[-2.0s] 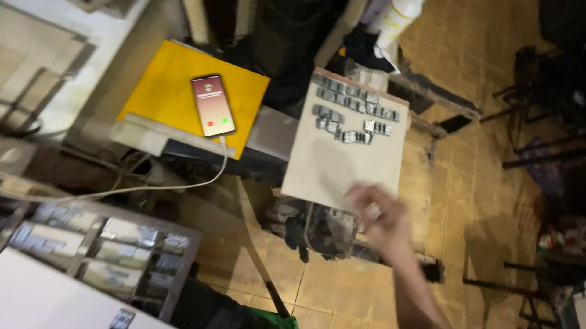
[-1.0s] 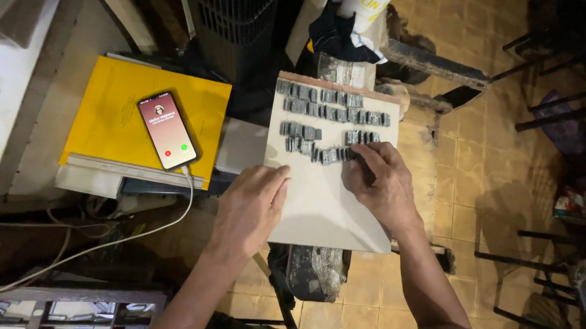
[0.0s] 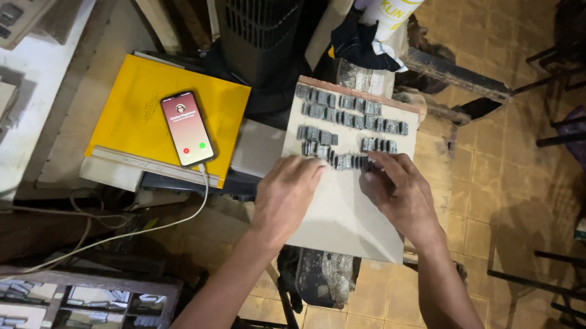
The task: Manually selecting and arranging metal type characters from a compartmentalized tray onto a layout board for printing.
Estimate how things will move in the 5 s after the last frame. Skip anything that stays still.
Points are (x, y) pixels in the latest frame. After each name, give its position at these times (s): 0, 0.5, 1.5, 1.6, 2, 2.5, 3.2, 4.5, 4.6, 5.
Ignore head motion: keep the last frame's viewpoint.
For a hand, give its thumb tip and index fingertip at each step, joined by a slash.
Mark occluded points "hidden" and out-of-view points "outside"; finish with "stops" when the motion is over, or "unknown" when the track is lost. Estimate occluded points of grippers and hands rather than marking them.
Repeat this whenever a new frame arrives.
long row of metal type: (340, 161) (337, 158) (343, 176) (344, 178) (344, 176) (340, 173) (331, 170) (342, 175) stops
left hand: (321, 168)/(315, 163) (299, 180)/(319, 151) (308, 189)/(329, 169) (310, 188)/(327, 159) (338, 182)/(329, 160) (321, 187)/(314, 153) (310, 188)/(309, 167) (305, 175)/(320, 152) (306, 175)/(320, 154) (302, 176)/(316, 152)
right hand: (370, 178)/(370, 154) (362, 175)/(366, 154) (369, 201)/(371, 174) (372, 201)/(373, 173) (371, 193)/(369, 173) (364, 198)/(372, 165) (336, 189)/(338, 163) (369, 194)/(374, 159) stops

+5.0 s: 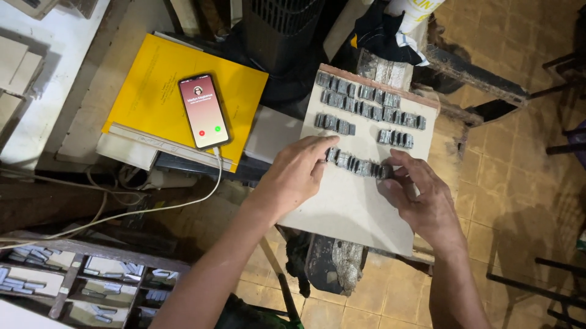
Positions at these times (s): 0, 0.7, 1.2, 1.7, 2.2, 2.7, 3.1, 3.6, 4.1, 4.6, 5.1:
left hand: (321, 164)/(335, 141) (320, 165)/(335, 144) (321, 162)/(336, 146) (321, 164)/(337, 149) (319, 163)/(335, 148) (283, 198)/(300, 175) outside outside outside outside outside
right hand: (386, 186)/(392, 150) (386, 183)/(392, 151) (387, 184)/(393, 152) (385, 185)/(392, 154) (386, 187)/(393, 156) (397, 190)/(405, 171) outside outside outside (190, 326)/(196, 311) outside

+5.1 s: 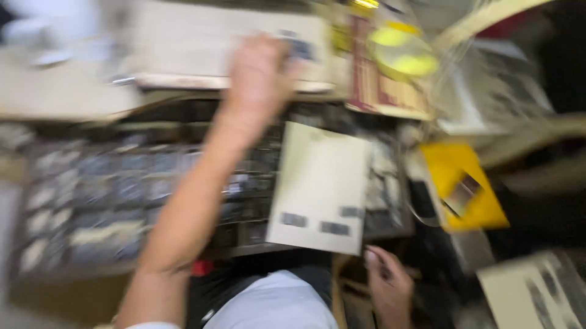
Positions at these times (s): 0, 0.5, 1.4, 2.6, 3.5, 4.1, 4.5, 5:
long row of metal type: (540, 306) (540, 306) (540, 306) (540, 306) (545, 324) stops
right hand: (373, 257)/(370, 250) (408, 287)/(399, 278) outside outside outside outside outside outside

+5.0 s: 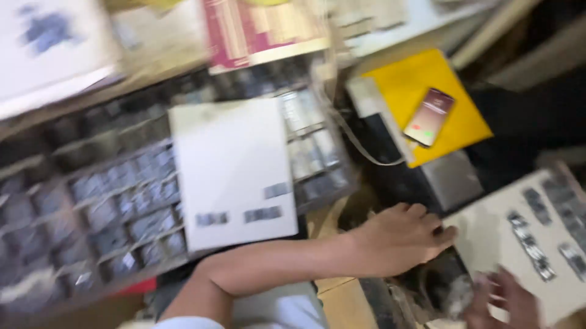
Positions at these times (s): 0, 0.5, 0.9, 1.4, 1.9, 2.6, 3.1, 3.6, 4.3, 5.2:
short group of metal type: (276, 190) (276, 190) (280, 189) (277, 187) (297, 188) (433, 253) (537, 303) stops
left hand: (428, 246)/(449, 230) (216, 219)/(222, 206) (265, 203)/(268, 183) (263, 203)/(267, 180) (286, 208)/(300, 181) (524, 301)/(563, 314) (522, 252)/(545, 246) (512, 234)/(523, 212) (510, 268)/(528, 261) (456, 285)/(469, 285)
right hand: (479, 273)/(486, 269) (304, 221)/(303, 212) (284, 199)/(279, 181) (275, 197)/(269, 185) (304, 205)/(298, 204) (535, 322)/(543, 316) (555, 308)/(568, 304) (541, 273)/(568, 267) (541, 328)/(565, 317) (541, 309)/(561, 302)

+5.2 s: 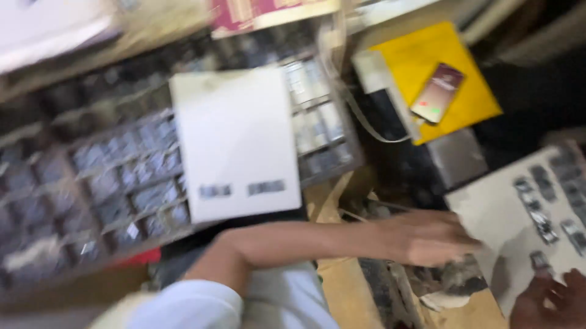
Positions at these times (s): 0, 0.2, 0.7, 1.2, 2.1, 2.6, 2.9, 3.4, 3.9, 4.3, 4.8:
short group of metal type: (541, 265) (541, 265) (541, 265) (541, 265) (541, 265) (541, 265) (541, 265) (545, 276) (551, 277) (565, 275) (560, 268)
medium row of metal type: (266, 187) (266, 187) (260, 187) (268, 202) (417, 239) (523, 291) (522, 283) (517, 277) stops
left hand: (459, 248)/(473, 248) (325, 218)/(342, 213) (247, 201)/(254, 177) (260, 217)/(262, 197) (397, 232)/(418, 235) (513, 276)/(524, 278) (510, 278)/(524, 271) (527, 273)/(538, 265) (529, 269)/(548, 270) (527, 265)/(563, 273) (457, 250)/(503, 253)
right hand: (540, 276)/(561, 268) (410, 228)/(409, 220) (272, 195)/(267, 174) (271, 214)/(267, 194) (416, 244)/(414, 233) (502, 289)/(523, 283) (521, 295)/(540, 285) (537, 287)/(558, 277) (537, 280)/(550, 273) (547, 276)/(560, 269) (542, 282)/(560, 277)

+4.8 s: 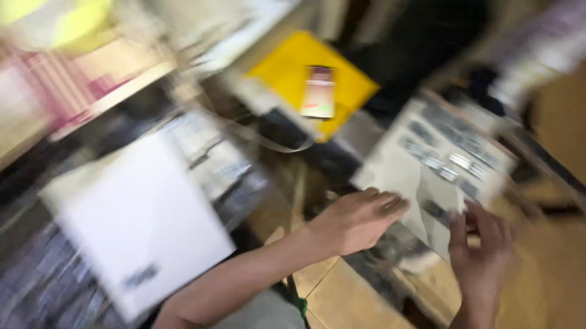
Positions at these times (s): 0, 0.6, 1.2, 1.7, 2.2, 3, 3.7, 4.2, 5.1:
medium row of metal type: (437, 213) (437, 213) (437, 213) (437, 213) (437, 213) (437, 213) (437, 213) (437, 213) (452, 203)
short group of metal type: (140, 277) (140, 277) (140, 273) (154, 292) (164, 290) (312, 212) (408, 169) stops
left hand: (375, 220)/(407, 206) (118, 315)/(96, 285) (122, 298)/(114, 274) (147, 315)/(134, 287) (151, 310)/(139, 287) (298, 220)/(317, 194) (404, 171)/(426, 144) (404, 186)/(421, 167) (425, 198)/(443, 183)
right hand: (453, 214)/(462, 203) (169, 284)/(156, 263) (146, 280)/(127, 264) (146, 307)/(130, 296) (153, 309)/(143, 296) (317, 226)/(306, 210) (410, 178)/(419, 156) (464, 209)/(476, 193) (460, 219)/(471, 203)

